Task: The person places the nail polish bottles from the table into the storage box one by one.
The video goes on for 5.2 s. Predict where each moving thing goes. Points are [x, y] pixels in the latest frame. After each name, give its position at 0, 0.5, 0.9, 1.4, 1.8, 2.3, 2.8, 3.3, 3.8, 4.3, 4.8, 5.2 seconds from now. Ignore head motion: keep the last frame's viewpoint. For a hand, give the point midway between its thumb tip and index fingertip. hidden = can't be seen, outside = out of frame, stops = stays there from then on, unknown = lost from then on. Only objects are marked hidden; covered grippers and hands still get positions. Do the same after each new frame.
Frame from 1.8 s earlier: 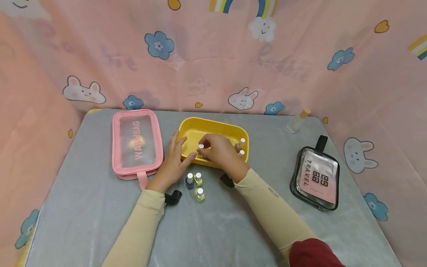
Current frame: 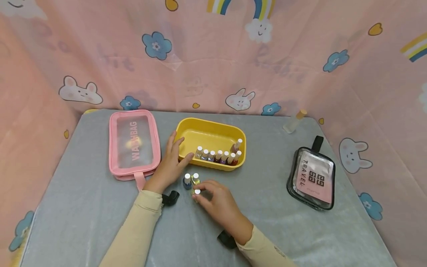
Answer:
yellow-green nail polish bottle: [196, 194] [220, 156] [229, 140] [229, 144] stops
lime green nail polish bottle: [195, 179] [195, 179] [195, 179] [195, 179] [195, 179] [195, 179] [195, 179] [196, 179] [227, 136] [226, 145] stops
right hand: [199, 192] [223, 154] [232, 137] [233, 142] [232, 145] [214, 156] [196, 178] [199, 175] [228, 135] [228, 144] [227, 138] [195, 173]

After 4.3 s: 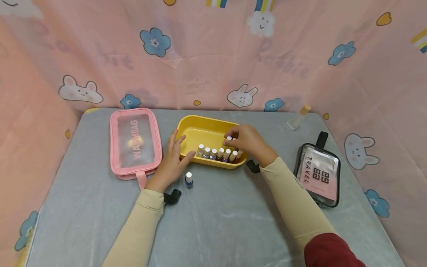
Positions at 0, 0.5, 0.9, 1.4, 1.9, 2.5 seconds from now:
dark blue nail polish bottle: [189, 179] [189, 179] [189, 179] [188, 179] [208, 144] [220, 140]
right hand: [230, 142] [229, 136] [196, 172] [192, 178] [210, 146] [224, 140]

